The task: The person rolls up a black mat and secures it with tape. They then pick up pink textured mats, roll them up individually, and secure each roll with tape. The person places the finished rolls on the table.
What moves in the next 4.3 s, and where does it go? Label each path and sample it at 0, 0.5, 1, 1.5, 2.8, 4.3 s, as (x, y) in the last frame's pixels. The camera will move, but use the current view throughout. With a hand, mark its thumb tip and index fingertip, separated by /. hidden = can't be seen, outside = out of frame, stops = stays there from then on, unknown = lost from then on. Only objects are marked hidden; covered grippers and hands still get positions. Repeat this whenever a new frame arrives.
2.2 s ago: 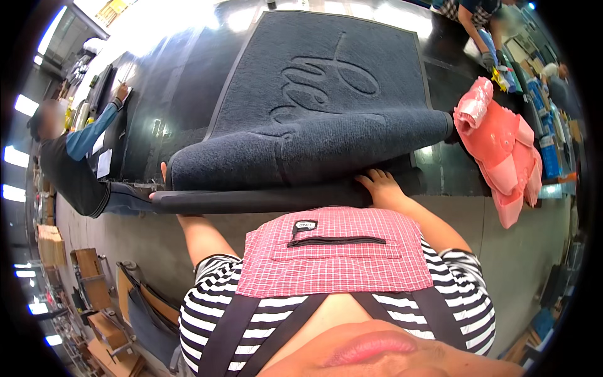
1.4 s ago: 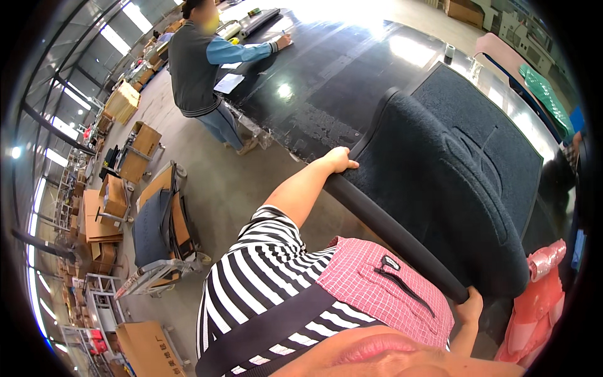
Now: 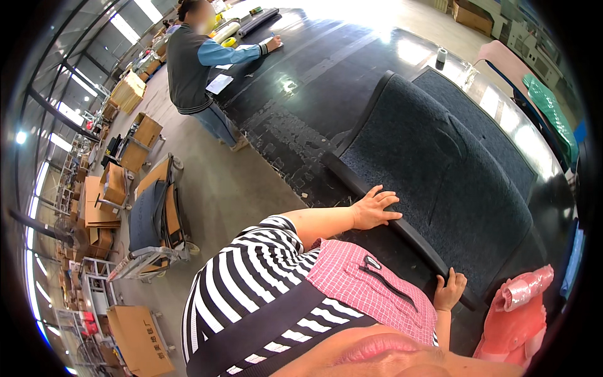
left hand: (386, 224)/(400, 217) (385, 225)/(394, 222) (384, 224)/(393, 221) (381, 225)/(387, 218) (378, 189)/(382, 190) (365, 180)/(361, 174)
right hand: (440, 277)/(452, 268) (436, 279)/(442, 268) (437, 276)/(441, 269) (435, 276)/(442, 268) (459, 275)/(456, 265) (465, 270)/(469, 276)

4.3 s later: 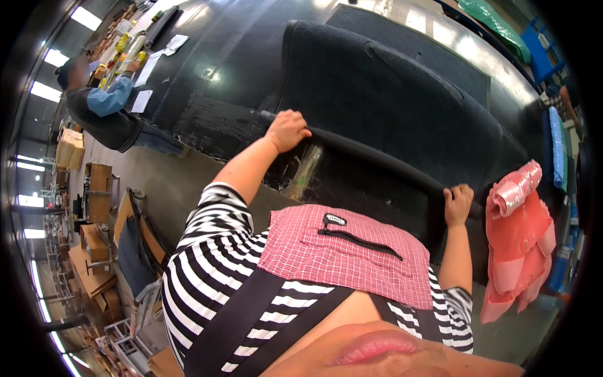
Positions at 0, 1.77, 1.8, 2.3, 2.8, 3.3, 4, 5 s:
black mat with embossed lettering: (386, 104) (374, 117) (375, 117) (394, 127) (375, 168) (369, 156) (375, 131) (396, 159)
left hand: (308, 134)/(302, 129) (312, 146)/(307, 129) (312, 151)/(308, 129) (305, 137)/(309, 115) (284, 174)/(287, 149) (287, 158)/(285, 143) (341, 147)/(336, 121) (315, 152)/(315, 142)
right hand: (445, 188)/(453, 193) (432, 199)/(449, 190) (430, 199)/(449, 188) (423, 189)/(443, 177) (399, 236)/(419, 227) (393, 216)/(415, 208) (417, 195)/(434, 178) (454, 223)/(461, 223)

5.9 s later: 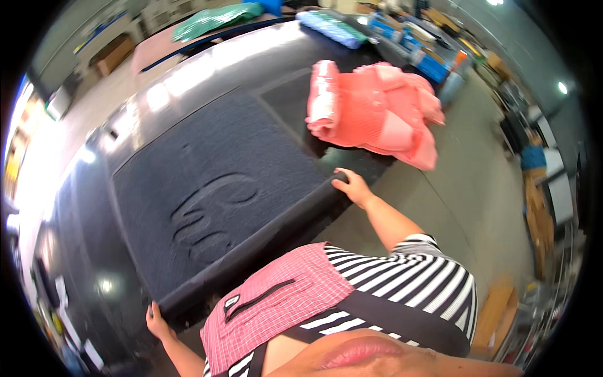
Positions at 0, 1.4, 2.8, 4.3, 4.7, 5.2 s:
black mat with embossed lettering: (226, 207) (209, 211) (235, 213) (195, 238) (213, 266) (227, 255)
left hand: (153, 304)/(152, 303) (226, 259)/(200, 242) (199, 267)/(190, 246) (147, 262)/(146, 269) (157, 299)/(151, 305) (153, 306)/(150, 305)
right hand: (335, 183)/(338, 170) (317, 141)/(322, 138) (253, 231)/(236, 217) (256, 212)/(232, 193) (304, 217)/(295, 185) (339, 168)/(334, 165)

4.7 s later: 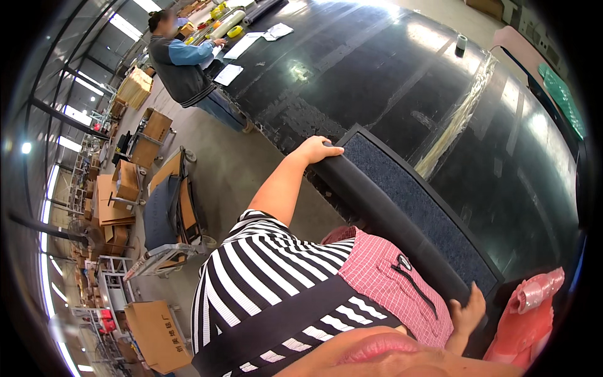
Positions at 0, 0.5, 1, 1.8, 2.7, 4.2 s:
black mat with embossed lettering: (400, 217) (413, 230) (412, 243) (419, 240) (426, 231) (414, 235)
left hand: (342, 152)/(328, 142) (334, 149)/(330, 141) (323, 148)/(323, 141) (392, 250)/(416, 226) (413, 232)/(418, 206) (392, 241)/(421, 220)
right hand: (450, 300)/(476, 285) (484, 319)/(485, 312) (480, 320)/(481, 314) (487, 306)/(491, 311) (441, 283)/(462, 258) (422, 267)/(444, 223)

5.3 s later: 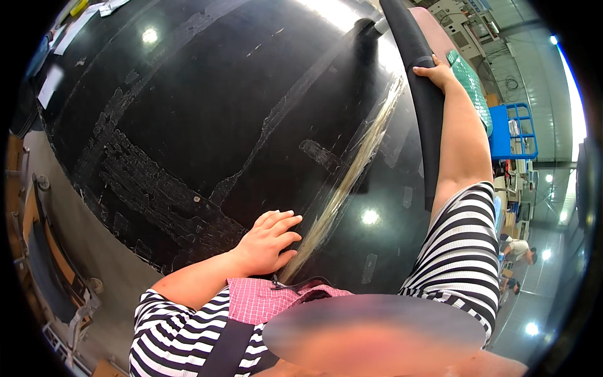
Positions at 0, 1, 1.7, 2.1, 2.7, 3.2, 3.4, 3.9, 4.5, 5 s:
black mat with embossed lettering: (426, 90) (340, 268) (327, 319) (338, 348) (338, 348) (338, 348) (338, 348) (336, 344) (321, 330) (323, 338)
roll of clear tape: (380, 27) (199, 128) (314, 200) (299, 221) (300, 212) (295, 237) (293, 239) (277, 271) (270, 287) (272, 291)
left hand: (293, 254)/(298, 239) (212, 158)/(190, 142) (345, 297)/(360, 262) (328, 324)/(360, 294) (343, 326)/(360, 288) (342, 331)/(363, 307) (344, 320)/(352, 312) (356, 267)/(352, 258) (305, 292)/(311, 289) (313, 295)/(331, 292)
right hand: (415, 69)/(431, 55) (366, 326)/(385, 286) (337, 311)/(351, 289) (340, 305)/(341, 292) (361, 299)/(362, 298) (337, 299)/(348, 294) (334, 301)/(346, 292) (321, 327)/(359, 306) (309, 332)/(325, 313) (309, 335)/(326, 319)

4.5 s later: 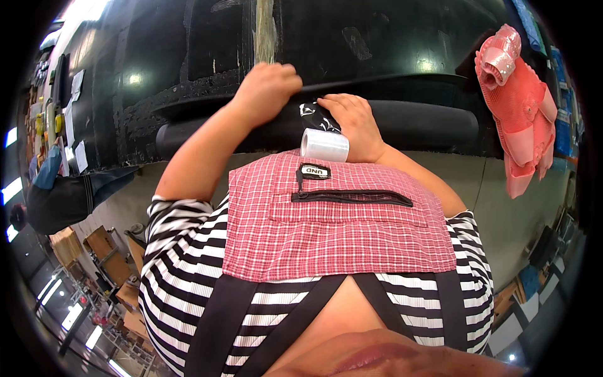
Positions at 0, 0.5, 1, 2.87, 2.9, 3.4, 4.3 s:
black mat with embossed lettering: (316, 115) (315, 119) (318, 117) (316, 12) (314, 10) (313, 17) outside
roll of clear tape: (325, 145) (327, 147) (331, 150) outside outside (325, 68) outside
left hand: (290, 93)/(293, 87) (289, 87)/(295, 70) (319, 96)/(312, 88) (297, 28)/outside (299, 32)/outside (289, 41)/(293, 1) outside
right hand: (321, 134)/(323, 101) (322, 136)/(327, 106) (325, 140)/(332, 109) outside outside (321, 65)/(311, 46) outside

